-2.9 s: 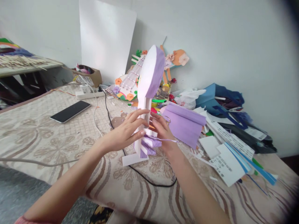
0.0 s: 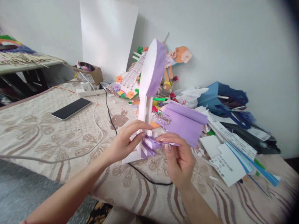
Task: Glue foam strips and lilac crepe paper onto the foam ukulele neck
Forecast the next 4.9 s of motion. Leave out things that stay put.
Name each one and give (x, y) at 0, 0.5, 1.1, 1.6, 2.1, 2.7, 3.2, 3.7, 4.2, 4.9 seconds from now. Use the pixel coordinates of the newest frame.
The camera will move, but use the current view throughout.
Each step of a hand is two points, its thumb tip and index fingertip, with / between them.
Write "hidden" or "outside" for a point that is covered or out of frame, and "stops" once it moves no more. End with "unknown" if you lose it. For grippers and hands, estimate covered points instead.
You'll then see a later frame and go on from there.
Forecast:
left hand: (146, 134)/(153, 131) (145, 135)/(146, 135) (142, 136)/(144, 137) (144, 137)/(143, 139) (129, 124)/(132, 134) (138, 141)/(137, 136) (147, 150)/(153, 140) (145, 146)/(151, 143) (143, 148)/(148, 146) (142, 149)/(147, 149)
right hand: (167, 145)/(161, 143) (166, 144)/(161, 142) (157, 148)/(158, 144) (157, 149)/(159, 144) (157, 149)/(158, 144) (158, 148)/(158, 143) (159, 146)/(157, 145) (160, 149)/(160, 143) (157, 150)/(156, 147) (157, 152)/(154, 147)

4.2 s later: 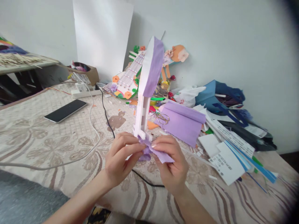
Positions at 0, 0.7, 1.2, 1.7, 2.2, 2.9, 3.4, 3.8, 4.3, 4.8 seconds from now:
white foam ukulele with lilac crepe paper: (145, 98) (146, 98) (147, 98) (144, 98) (151, 100) stops
white hot glue gun: hidden hidden hidden (169, 150) (167, 144) (173, 146) (164, 155) (162, 156) (163, 160) (166, 165)
left hand: (140, 151)/(145, 149) (139, 151)/(144, 152) (137, 148)/(146, 147) (127, 143)/(135, 142) (125, 140)/(132, 138) (127, 136)/(131, 134) (128, 136)/(132, 134) (129, 138)/(132, 135) stops
right hand: (155, 153)/(153, 150) (155, 155)/(151, 150) (153, 154)/(148, 152) (184, 169)/(181, 176) (164, 151)/(164, 148) (169, 155)/(170, 158) (163, 161)/(161, 158) (161, 161)/(160, 157) (162, 161)/(159, 159) (163, 165)/(161, 161)

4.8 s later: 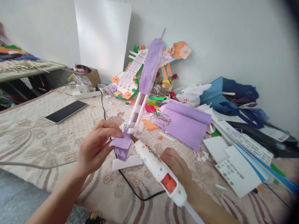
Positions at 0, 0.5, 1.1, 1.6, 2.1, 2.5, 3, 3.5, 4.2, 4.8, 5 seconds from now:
white foam ukulele with lilac crepe paper: (143, 96) (143, 96) (143, 95) (144, 95) (140, 96) (139, 96) (136, 93) (134, 89) (130, 86) (158, 117) (158, 122)
white hot glue gun: (160, 172) (157, 165) (155, 159) (158, 163) (163, 158) (179, 148) (177, 140) (180, 132) (181, 137) (188, 158) (184, 162)
left hand: (118, 140)/(122, 138) (119, 142)/(122, 138) (118, 142)/(121, 138) (118, 142)/(121, 138) (116, 140)/(122, 138) (115, 145)/(122, 144) (115, 139)/(123, 139) (110, 121)/(116, 117) (100, 120)/(110, 121) (125, 150)/(135, 157) (130, 158)/(138, 164)
right hand: (157, 172)/(155, 167) (159, 163)/(155, 163) (155, 161)/(155, 160) (157, 165)/(157, 164) (159, 165)/(157, 161) (170, 161)/(165, 161) (170, 153)/(167, 146) (175, 146)/(169, 143) (175, 148)/(170, 146) (183, 172)/(176, 161) (181, 179)/(176, 162)

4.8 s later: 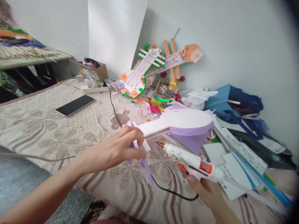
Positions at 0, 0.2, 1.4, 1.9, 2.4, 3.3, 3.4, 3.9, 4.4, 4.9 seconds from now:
white foam ukulele with lilac crepe paper: (168, 123) (167, 127) (164, 133) (165, 133) (169, 130) (165, 132) (165, 131) (170, 130) (170, 131) (167, 133)
white hot glue gun: (191, 162) (187, 165) (169, 147) (166, 143) (162, 139) (167, 145) (167, 144) (161, 136) (164, 140) (175, 152)
left hand: (136, 150)/(145, 157) (141, 158)/(146, 164) (144, 162)/(145, 165) (144, 162)/(146, 164) (143, 162)/(147, 164) (143, 160)/(146, 163) (143, 161)/(146, 163) (142, 161)/(145, 163) (143, 161)/(146, 163) (138, 156)/(145, 160)
right hand: (185, 173)/(178, 163) (183, 180)/(178, 163) (172, 161)/(172, 161) (168, 154)/(177, 158) (164, 150)/(170, 152) (171, 158)/(179, 163) (171, 157)/(179, 162) (163, 148)/(170, 150) (166, 152)/(173, 155) (179, 165)/(181, 168)

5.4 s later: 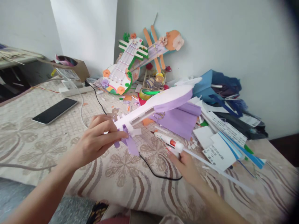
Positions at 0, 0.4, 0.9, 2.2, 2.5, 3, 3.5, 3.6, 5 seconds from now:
white foam ukulele with lilac crepe paper: (153, 106) (148, 92) (141, 88) (131, 88) (130, 89) (128, 88) (127, 90) (126, 90) (123, 95)
white hot glue gun: (169, 142) (161, 135) (164, 133) (164, 136) (164, 136) (161, 134) stops
left hand: (118, 136)/(128, 135) (119, 132)/(128, 131) (113, 134)/(123, 134) (113, 138)/(118, 136) (112, 138)/(118, 138) (111, 141)/(116, 139) (109, 144)/(116, 144) (110, 145)/(116, 145) (114, 154)/(120, 152)
right hand: (169, 152)/(169, 157) (159, 142)/(159, 139) (165, 144)/(165, 137) (165, 147)/(166, 141) (165, 147)/(167, 139) (163, 159)/(160, 158) (136, 139)/(132, 136) (136, 139)/(132, 135) (134, 157)/(127, 156)

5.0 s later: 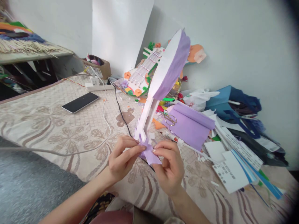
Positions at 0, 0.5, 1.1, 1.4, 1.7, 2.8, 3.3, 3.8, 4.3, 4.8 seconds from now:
white foam ukulele with lilac crepe paper: (154, 99) (154, 100) (154, 100) (155, 102) (156, 102) (153, 99) (150, 98) stops
left hand: (139, 150)/(146, 149) (140, 151)/(142, 151) (135, 145)/(137, 145) (137, 139)/(139, 140) (139, 135)/(143, 133) (142, 134)/(151, 130) (143, 136)/(150, 132) (144, 137)/(148, 133) (144, 137)/(146, 135) (142, 139)/(144, 139)
right hand: (155, 157)/(153, 154) (154, 159)/(152, 155) (156, 157)/(153, 157) (156, 157)/(152, 157) (156, 156)/(153, 156) (161, 152)/(157, 151) stops

